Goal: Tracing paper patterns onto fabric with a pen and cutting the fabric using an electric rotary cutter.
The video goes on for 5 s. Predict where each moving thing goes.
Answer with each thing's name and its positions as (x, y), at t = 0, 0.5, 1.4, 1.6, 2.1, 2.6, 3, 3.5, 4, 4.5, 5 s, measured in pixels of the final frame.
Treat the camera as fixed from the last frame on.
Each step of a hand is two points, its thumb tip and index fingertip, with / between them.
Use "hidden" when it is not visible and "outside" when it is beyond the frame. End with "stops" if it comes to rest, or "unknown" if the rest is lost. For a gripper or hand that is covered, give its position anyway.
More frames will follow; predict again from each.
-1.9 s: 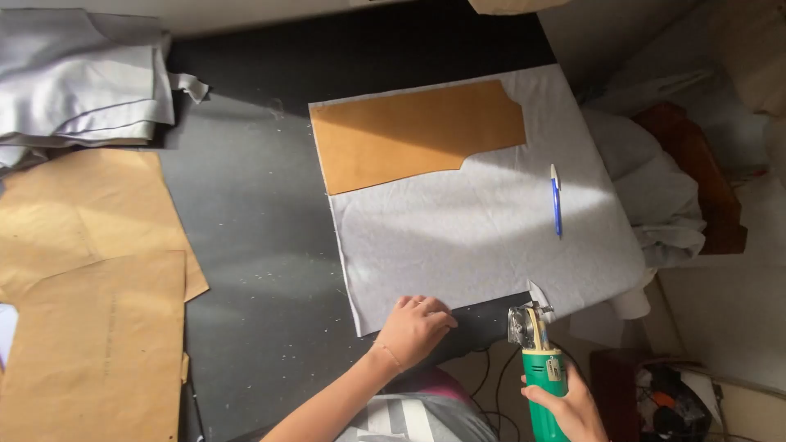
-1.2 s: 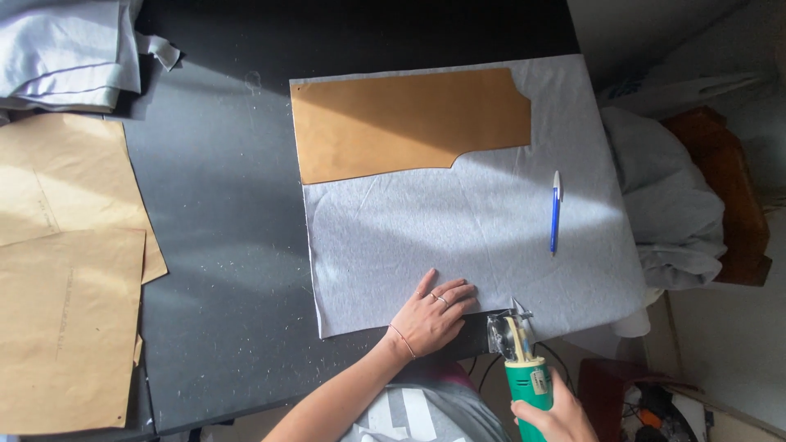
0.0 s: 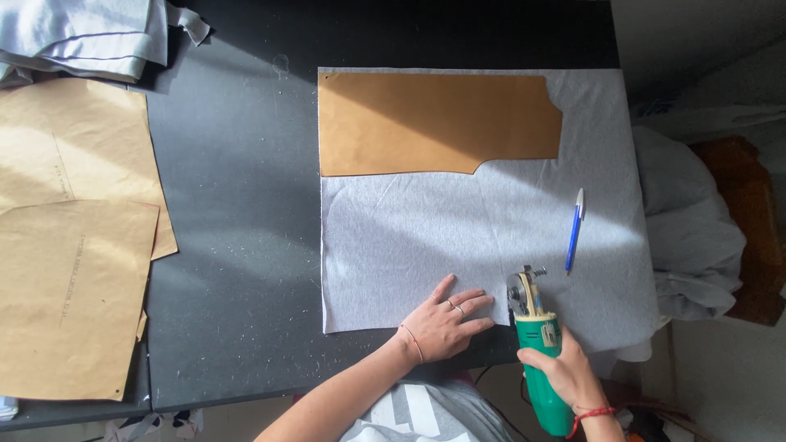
green electric rotary cutter: (538, 340) (531, 271) (539, 180) (523, 176) (451, 164) (394, 158) (383, 160) (451, 320) (337, 411) (315, 400) (309, 361)
left hand: (472, 334)/(490, 323) (469, 331)/(485, 323) (441, 326)/(458, 310) (438, 325)/(456, 313) (436, 324)/(452, 316) (424, 324)/(438, 320) (327, 251)/(323, 238) (308, 284)/(306, 257) (288, 329)/(280, 338) (280, 330)/(276, 337) (283, 329)/(280, 331)
right hand: (522, 351)/(533, 336) (513, 281)/(523, 268) (552, 205)/(539, 186) (534, 201)/(517, 179) (462, 186)/(451, 170) (406, 183)/(395, 163) (395, 188)/(385, 163) (436, 352)/(445, 300) (310, 431)/(338, 412) (286, 405)/(314, 397) (280, 364)/(309, 354)

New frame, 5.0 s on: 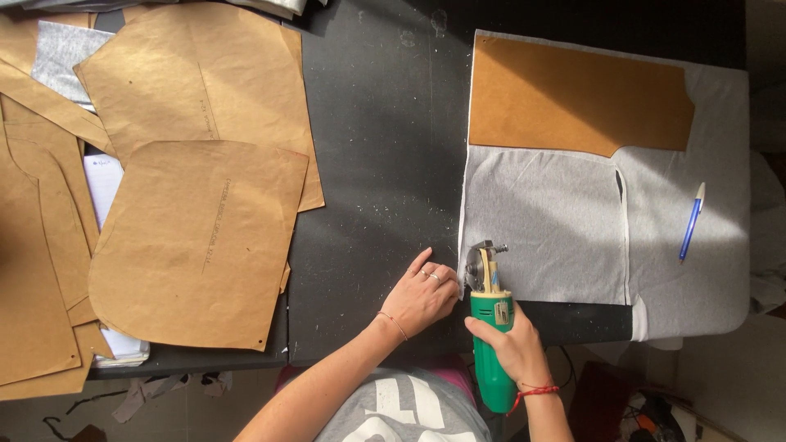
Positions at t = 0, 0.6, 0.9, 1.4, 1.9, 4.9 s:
green electric rotary cutter: (493, 319) (486, 256) (481, 232) (472, 203) (482, 193) hidden
thin gray fabric strip: (462, 264) (448, 246) (436, 218) (428, 204) (426, 200) (422, 199)
left hand: (457, 287)/(452, 289) (423, 282)/(421, 287) (395, 246)/(393, 248) (369, 221)/(368, 222) (368, 221)/(365, 222) (205, 62)/(195, 51)
right hand: (470, 319)/(481, 314) (463, 249)/(473, 257) (461, 221)/(464, 237) (465, 175)/(474, 199) (486, 159)/(480, 178) outside

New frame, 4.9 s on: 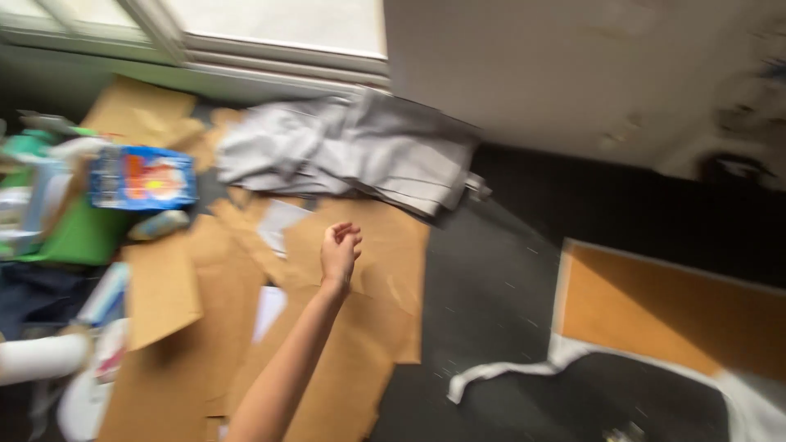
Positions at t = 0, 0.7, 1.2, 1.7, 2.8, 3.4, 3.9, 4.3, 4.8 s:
green electric rotary cutter: hidden outside outside (743, 425) (729, 368) (748, 374) outside outside outside
long brown paper bodice pattern: (673, 313) (675, 312) (614, 283) (517, 221) stops
left hand: (356, 236)/(352, 227) (591, 321)/(559, 291) (539, 275)/(529, 269) (649, 328)/(668, 328) (699, 326)/(708, 332) (699, 321)/(708, 328) (711, 328)/(703, 330) (711, 341)/(731, 347) outside
right hand: (717, 163)/(687, 152) outside outside (729, 405)/(717, 415) (710, 341)/(702, 360) (735, 344)/(723, 362) outside/(771, 366) outside outside

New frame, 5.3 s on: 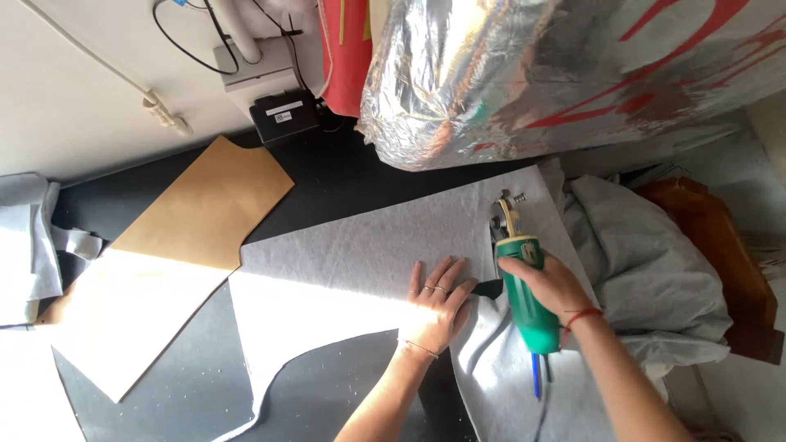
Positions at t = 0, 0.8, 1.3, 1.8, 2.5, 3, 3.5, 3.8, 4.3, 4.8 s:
green electric rotary cutter: (523, 273) (528, 247) (482, 227) (502, 369) (437, 354) (399, 358) (336, 375) (295, 388) (244, 400) (203, 422)
thin gray fabric strip: (243, 426) (243, 426) (243, 426) (243, 426) outside outside outside outside outside outside
left hand: (467, 303)/(474, 284) (466, 293)/(470, 280) (463, 313)/(468, 302) (255, 379)/(226, 374) (244, 389)/(233, 395) (239, 392)/(235, 394) (232, 397)/(228, 399) (229, 397)/(226, 399) (225, 401)/(220, 407) (237, 410)/(219, 415)
right hand: (494, 268)/(515, 267) (509, 254)/(515, 251) (466, 219)/(480, 228) (499, 381)/(502, 351) (460, 367)/(453, 337) (433, 368)/(427, 338) (380, 377)/(376, 347) (346, 386)/(343, 356) (293, 402)/(300, 365) (253, 420)/(262, 373)

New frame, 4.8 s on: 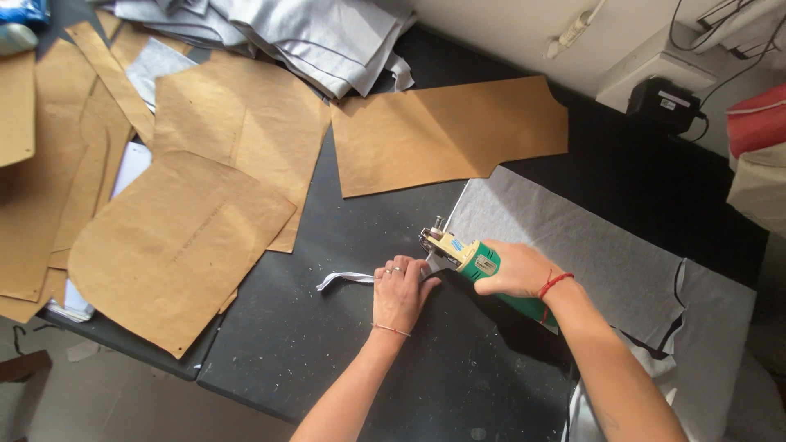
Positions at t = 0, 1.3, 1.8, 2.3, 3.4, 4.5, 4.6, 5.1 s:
green electric rotary cutter: (484, 266) (443, 436) stops
blue pen with white cap: hidden hidden hidden (539, 388) (433, 389) (454, 429) (413, 426) (377, 411)
rounded brown paper hood pattern: (179, 249) (193, 250) (119, 219) (159, 201) (126, 197) stops
roll of masking tape: hidden hidden hidden (117, 319) (188, 420) outside (251, 433) (252, 408)
left hand: (436, 278)/(421, 270) (225, 344)/(206, 315) (118, 301)/(100, 266) (226, 232)/(253, 220) outside outside outside (267, 421)/(267, 431)

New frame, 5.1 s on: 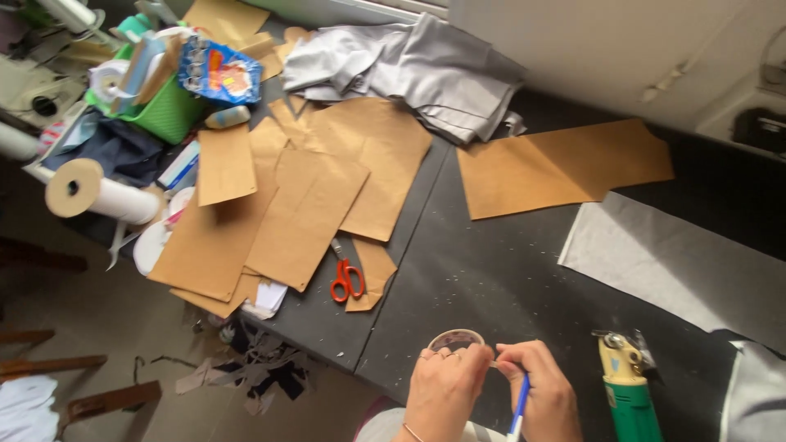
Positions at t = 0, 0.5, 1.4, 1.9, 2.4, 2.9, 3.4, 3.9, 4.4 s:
blue pen with white cap: (519, 408) (635, 382) outside (714, 293) (596, 266) (488, 214) (409, 153) (353, 110) (273, 201)
rounded brown paper hood pattern: (307, 217) (307, 217) (307, 217) (307, 217) (307, 217) (307, 217) (316, 197) (288, 180) (288, 180)
wide brown paper sleeve pattern: (372, 153) (372, 153) (372, 153) (372, 153) (372, 153) (372, 153) (357, 185) (339, 187) (339, 187)
long gray fabric bodice piece: (678, 268) (678, 268) (664, 269) (557, 302) (452, 275) (365, 208) (297, 231) (289, 210) (292, 219)
roll of masking tape: (457, 352) (431, 274) (450, 251) stops
small gray fabric square: (328, 129) (328, 129) (328, 129) (328, 129) (328, 129) (328, 129) (328, 129) (326, 131) (276, 198)
left hand: (478, 357)/(481, 363) (449, 286)/(454, 273) (563, 293)/(571, 272) (534, 297)/(552, 288) (412, 280)/(445, 262) (324, 216)/(356, 195) (256, 236)/(268, 225) (259, 212)/(258, 215) unknown
right hand: (502, 360)/(501, 365) (641, 346)/(642, 353) outside (646, 377)/(657, 381) (563, 238)/(536, 233) (460, 216)/(455, 208) (369, 220)/(369, 224) (337, 135)/(355, 127) (287, 203)/(284, 185)

